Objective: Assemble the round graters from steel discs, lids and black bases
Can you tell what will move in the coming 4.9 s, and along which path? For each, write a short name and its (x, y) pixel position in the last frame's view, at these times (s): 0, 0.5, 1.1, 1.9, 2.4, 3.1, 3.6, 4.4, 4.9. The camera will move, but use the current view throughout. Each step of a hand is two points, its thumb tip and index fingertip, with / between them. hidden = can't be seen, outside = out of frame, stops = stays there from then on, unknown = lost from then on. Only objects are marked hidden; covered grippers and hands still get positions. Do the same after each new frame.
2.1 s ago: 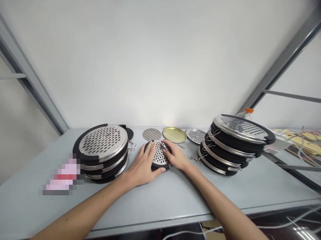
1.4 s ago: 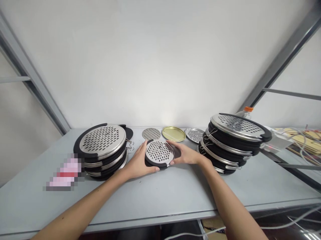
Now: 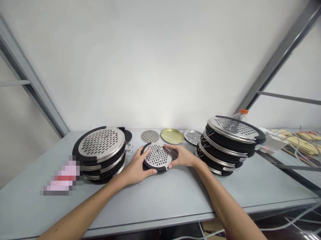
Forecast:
round grater with black base and perforated steel lid: (157, 157) (156, 157) (156, 156) (155, 158) (155, 157) (156, 158) (155, 156) (161, 150) (161, 154)
right hand: (170, 169)/(163, 145) (165, 169)/(161, 146) (165, 169)/(162, 142) (165, 170)/(161, 145) (165, 170)/(161, 146) (166, 169)/(161, 146) (164, 165)/(161, 144) (170, 144)/(168, 141) (168, 144)/(163, 141)

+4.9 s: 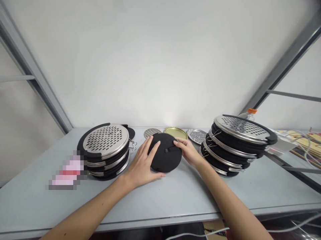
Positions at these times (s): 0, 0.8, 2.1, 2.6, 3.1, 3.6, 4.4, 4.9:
round grater with black base and perforated steel lid: (165, 153) (160, 160) (159, 157) stops
small metal wire hook: hidden (183, 147) (179, 143) (182, 143) (176, 153) (172, 152) (181, 148) (171, 150)
left hand: (163, 174)/(160, 142) (163, 178)/(157, 150) (159, 167)/(156, 150) (159, 168)/(156, 150) (159, 168)/(156, 150) (156, 165)/(156, 150) (166, 160)/(163, 147) (164, 161)/(162, 148)
right hand: (173, 142)/(167, 140) (165, 153)/(162, 143) (177, 140)/(175, 146) (181, 142)/(181, 149) (182, 133)/(177, 143) (176, 156)/(173, 154) (181, 157)/(184, 157) (173, 153)/(170, 154)

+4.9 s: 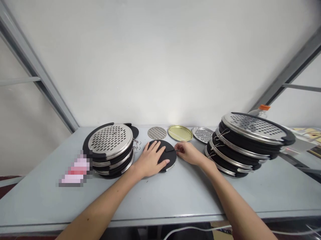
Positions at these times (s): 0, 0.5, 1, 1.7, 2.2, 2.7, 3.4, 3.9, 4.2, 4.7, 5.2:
round grater with black base and perforated steel lid: (162, 155) (161, 156) (163, 155) (163, 157) (163, 157) (163, 157) (163, 155) (164, 162) (164, 161) (166, 160) (166, 159)
small metal wire hook: (176, 149) (174, 134) (175, 137) (164, 145) (164, 146) (163, 141) (175, 134) (179, 135) (178, 135) (176, 134) (173, 136)
left hand: (169, 161)/(166, 147) (168, 159)/(167, 148) (167, 159)/(167, 148) (163, 150)/(168, 150) (159, 147)/(163, 145) (160, 147)/(160, 135) (167, 170)/(164, 148) (161, 150)/(159, 142) (165, 176)/(163, 148) (171, 166)/(161, 146) (167, 160)/(157, 147)
right hand: (178, 152)/(175, 153) (176, 128)/(176, 129) (176, 141)/(172, 128) (168, 148)/(163, 133) (169, 136)/(165, 136) (166, 141)/(165, 140) (176, 131)/(173, 130) (180, 131)/(178, 128) (179, 130)/(179, 127) (179, 131)/(175, 128) (176, 138)/(172, 132)

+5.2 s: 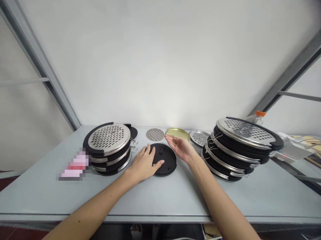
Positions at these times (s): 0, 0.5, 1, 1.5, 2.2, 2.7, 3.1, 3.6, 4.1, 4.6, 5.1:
small metal wire hook: (170, 137) (167, 138) (167, 139) (167, 138) (162, 145) stops
left hand: (162, 160)/(154, 148) (161, 169)/(160, 146) (165, 164)/(159, 148) (161, 157)/(159, 148) (161, 159)/(161, 146) (166, 153)/(163, 147) (163, 152)/(164, 146) stops
right hand: (173, 140)/(169, 134) (168, 138)/(166, 136) (170, 140)/(166, 136) (169, 137)/(168, 136) (164, 146)/(162, 145) (167, 146)/(162, 145) stops

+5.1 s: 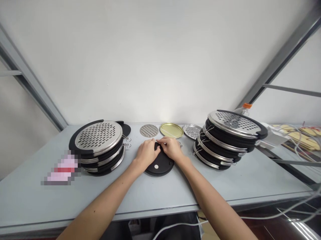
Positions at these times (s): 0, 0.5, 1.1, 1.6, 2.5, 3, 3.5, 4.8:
right hand: (161, 143)/(155, 142) (161, 143)/(154, 144) (160, 143)/(154, 144) (161, 144)/(156, 145) (161, 144)/(158, 149) (161, 144)/(158, 148) (161, 145)/(158, 147) (164, 144)/(158, 143)

